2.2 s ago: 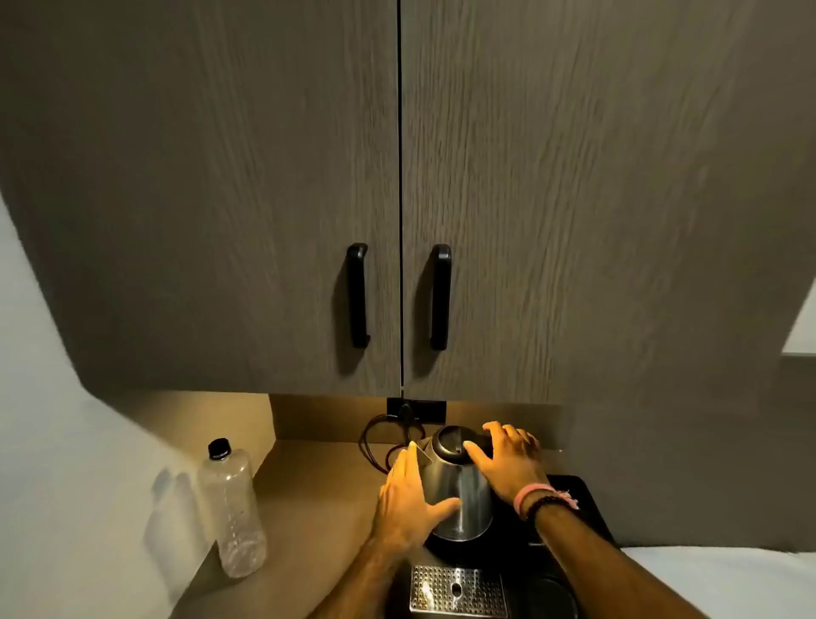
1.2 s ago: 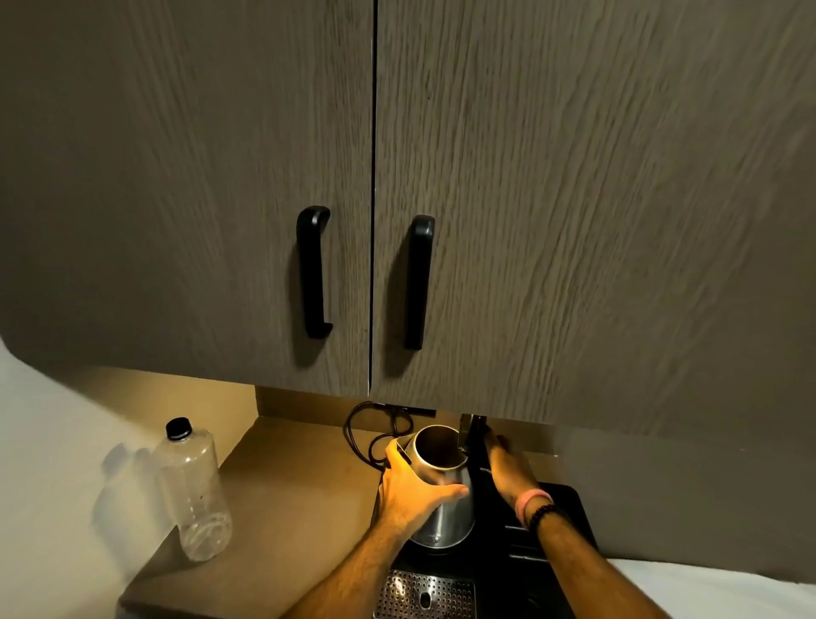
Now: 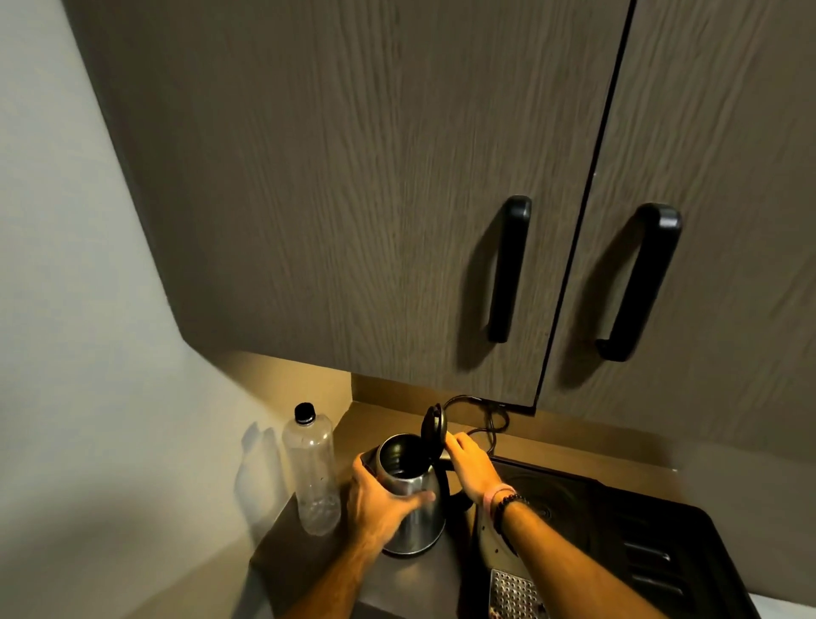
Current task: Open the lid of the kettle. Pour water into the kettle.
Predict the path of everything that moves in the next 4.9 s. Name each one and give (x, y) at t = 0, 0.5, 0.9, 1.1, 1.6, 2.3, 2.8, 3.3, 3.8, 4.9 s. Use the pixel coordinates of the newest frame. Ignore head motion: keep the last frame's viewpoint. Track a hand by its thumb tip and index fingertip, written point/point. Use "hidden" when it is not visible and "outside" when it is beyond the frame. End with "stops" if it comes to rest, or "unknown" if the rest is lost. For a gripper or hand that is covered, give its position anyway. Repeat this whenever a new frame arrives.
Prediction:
clear plastic water bottle: (314, 473) (314, 473) (314, 473) (314, 473) (314, 473) (317, 461) (336, 485) (292, 474) (292, 458) (289, 459)
black bottle cap: (305, 412) (305, 412) (305, 408) (300, 408) (342, 527) (350, 553) stops
left hand: (440, 499)/(362, 454) (339, 436)/(329, 426) (314, 408)/(306, 395) (325, 409)/(302, 399) (349, 532)/(342, 527) (357, 458)/(291, 433) (378, 480)/(358, 415) (359, 498)/(358, 428) (355, 489)/(363, 424) (352, 486)/(364, 421)
right hand: (440, 436)/(437, 450) (437, 443)/(457, 407) (435, 452)/(453, 411) (434, 451)/(453, 412) (438, 453)/(451, 412) (438, 454)/(446, 412) (434, 440)/(454, 411) (435, 441)/(453, 414) (434, 438)/(454, 413) (431, 445)/(451, 415)

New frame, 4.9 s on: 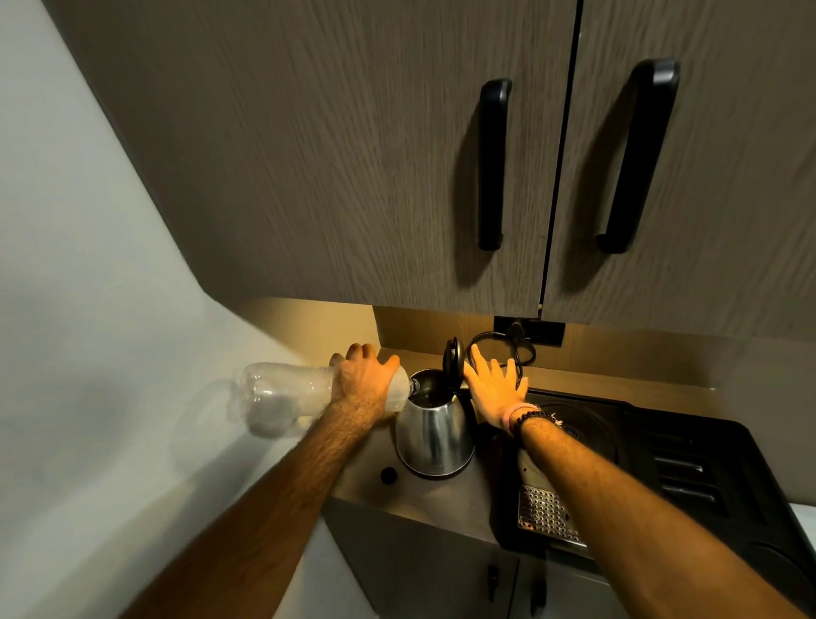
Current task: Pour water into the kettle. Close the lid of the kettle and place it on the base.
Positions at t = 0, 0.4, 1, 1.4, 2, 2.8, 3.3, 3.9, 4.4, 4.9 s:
stainless steel electric kettle: (433, 425) (433, 425) (433, 425) (433, 425) (433, 425) (433, 425) (433, 425) (437, 426) (441, 425) (451, 414)
clear plastic water bottle: (319, 393) (358, 395) (342, 404) stops
black bottle cap: (389, 476) (389, 476) (389, 476) (389, 476) (365, 426) (329, 353) stops
left hand: (381, 416)/(388, 358) (392, 403)/(352, 358) (368, 390)/(306, 378) (370, 404)/(321, 391) (390, 482)/(390, 476) (339, 347)/(330, 342) (343, 355)/(328, 340) (434, 391)/(407, 357) (448, 410)/(398, 370) (471, 408)/(406, 367)
right hand: (454, 376)/(474, 348) (454, 373)/(473, 347) (460, 386)/(460, 353) (460, 387)/(459, 355) (456, 382)/(461, 351) (462, 385)/(461, 351) (453, 367)/(471, 352) (454, 370)/(473, 363) (463, 407)/(466, 390) (477, 396)/(481, 383)

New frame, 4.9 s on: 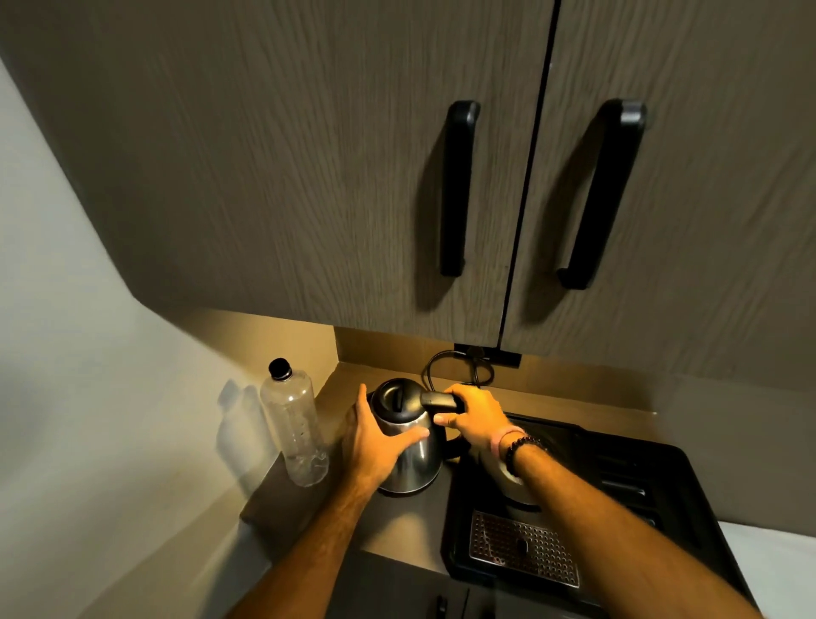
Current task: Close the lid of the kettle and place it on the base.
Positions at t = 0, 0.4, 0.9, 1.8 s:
stainless steel electric kettle: (408, 437) (495, 415) (551, 442) (550, 453)
left hand: (429, 432)/(363, 386) (521, 411)/(449, 354) (587, 442)/(504, 374) (559, 442)/(502, 373)
right hand: (435, 419)/(440, 405) (532, 398)/(535, 385) (588, 428)/(592, 413) (596, 449)/(615, 413)

